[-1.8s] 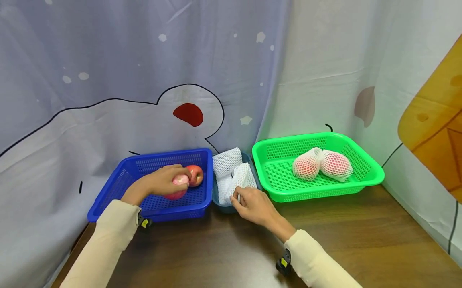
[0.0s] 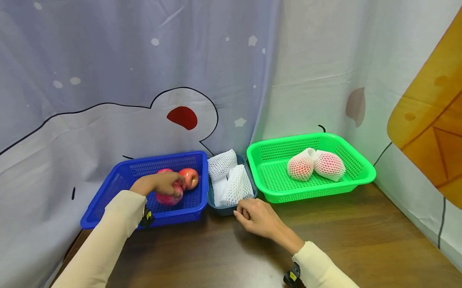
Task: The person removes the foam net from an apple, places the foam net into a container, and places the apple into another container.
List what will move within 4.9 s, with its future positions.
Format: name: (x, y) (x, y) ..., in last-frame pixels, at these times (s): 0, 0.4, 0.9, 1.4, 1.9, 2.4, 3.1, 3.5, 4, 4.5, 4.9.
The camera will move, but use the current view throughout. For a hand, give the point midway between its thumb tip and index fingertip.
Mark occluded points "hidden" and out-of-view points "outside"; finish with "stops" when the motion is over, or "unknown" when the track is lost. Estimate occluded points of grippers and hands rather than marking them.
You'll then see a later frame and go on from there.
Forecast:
pinkish-red apple: (170, 194) (171, 196) (171, 197) (170, 197) (180, 194) stops
left hand: (182, 192) (183, 195) (182, 192) (179, 189) (178, 184) (180, 181) (186, 182) (192, 186) (194, 189) (199, 190) (201, 194)
right hand: (238, 213) (238, 213) (239, 213) (239, 213) (239, 212) (239, 204) (245, 187) (250, 182) (253, 177) (255, 173) (259, 168)

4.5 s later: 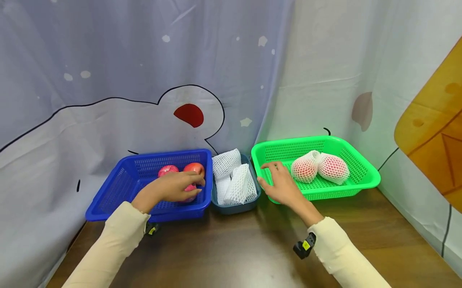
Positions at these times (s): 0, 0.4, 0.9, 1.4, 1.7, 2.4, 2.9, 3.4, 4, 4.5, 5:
left hand: (203, 188) (205, 191) (206, 195) (204, 198) (204, 198) (210, 203) (217, 211) (222, 214) (228, 220) (232, 223) (235, 228)
right hand: (259, 173) (263, 168) (265, 166) (266, 166) (270, 164) (282, 158) (287, 156) (294, 157) (297, 158) (298, 160) (301, 164)

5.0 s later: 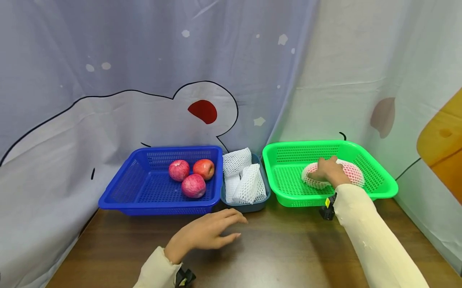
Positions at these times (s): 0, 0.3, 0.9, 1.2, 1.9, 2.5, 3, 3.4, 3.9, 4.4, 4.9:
red apple: (313, 176) (313, 176) (315, 176) (314, 176) (313, 177) (312, 177) (310, 177) (309, 177) (306, 176) (298, 175) (296, 174)
white foam net: (313, 176) (313, 176) (315, 176) (315, 176) (314, 176) (314, 176) (312, 176) (312, 176) (308, 175) (300, 174) (298, 173)
left hand: (243, 227) (243, 230) (248, 234) (250, 234) (251, 232) unknown
right hand: (313, 168) (313, 168) (317, 172) (317, 172) (316, 172) (316, 175) (310, 175) (309, 176) (305, 174) (298, 173) (296, 172)

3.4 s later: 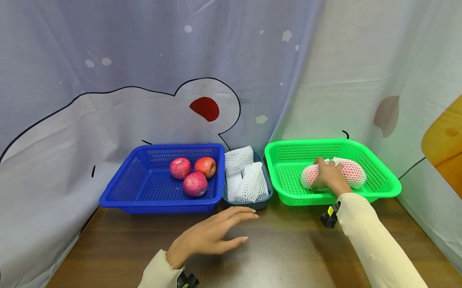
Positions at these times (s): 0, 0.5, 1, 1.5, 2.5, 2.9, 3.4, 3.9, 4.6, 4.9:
red apple: (313, 176) (310, 175) (301, 174) (298, 173) (292, 175) (291, 177) (290, 179) (286, 182) (277, 190) (274, 193)
white foam net: (314, 175) (310, 174) (303, 173) (301, 172) (294, 174) (293, 176) (292, 178) (288, 182) (279, 190) (275, 193)
left hand: (252, 227) (252, 226) (256, 225) (258, 222) (260, 213) (259, 210) (258, 209) stops
right hand: (312, 175) (308, 173) (300, 171) (298, 171) (292, 174) (291, 177) (290, 178) (285, 182) (276, 188) (273, 190)

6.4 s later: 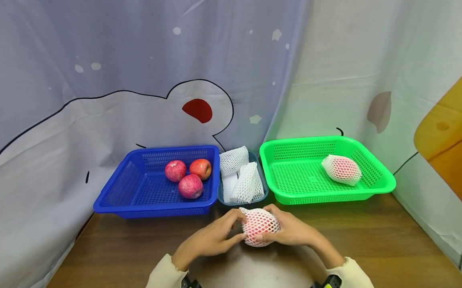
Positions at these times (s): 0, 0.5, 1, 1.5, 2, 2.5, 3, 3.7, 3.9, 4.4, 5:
red apple: (258, 227) (258, 227) (257, 227) (256, 229) (254, 229) (251, 230) (250, 230) (249, 230) (249, 231) (246, 232) (244, 234)
white foam net: (260, 226) (260, 227) (258, 226) (257, 229) (256, 229) (255, 229) (254, 229) (253, 230) (253, 229) (251, 230) (249, 232)
left hand: (246, 227) (244, 227) (242, 224) (240, 222) (238, 225) (235, 225) (237, 224) (237, 225) (236, 225) (237, 227) (238, 231)

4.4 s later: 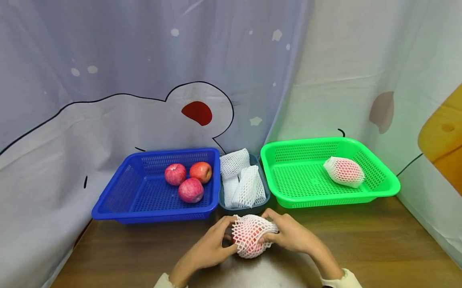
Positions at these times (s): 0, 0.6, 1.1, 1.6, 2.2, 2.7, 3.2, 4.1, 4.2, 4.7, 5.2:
red apple: (248, 237) (246, 239) (243, 241) (243, 241) (240, 241) (236, 242) (234, 242) (232, 242) (232, 242) (230, 240) (228, 237)
white foam net: (253, 235) (251, 237) (250, 238) (250, 240) (247, 238) (247, 236) (248, 234) (252, 226) (253, 224) (255, 218) (256, 214)
left hand: (238, 232) (239, 236) (240, 241) (241, 240) (240, 239) (238, 240) (237, 240) (238, 239) (238, 239) (236, 242) (236, 238)
right hand: (259, 230) (257, 231) (256, 236) (253, 238) (252, 234) (257, 229) (259, 227) (264, 217) (264, 215) (265, 209) (268, 202)

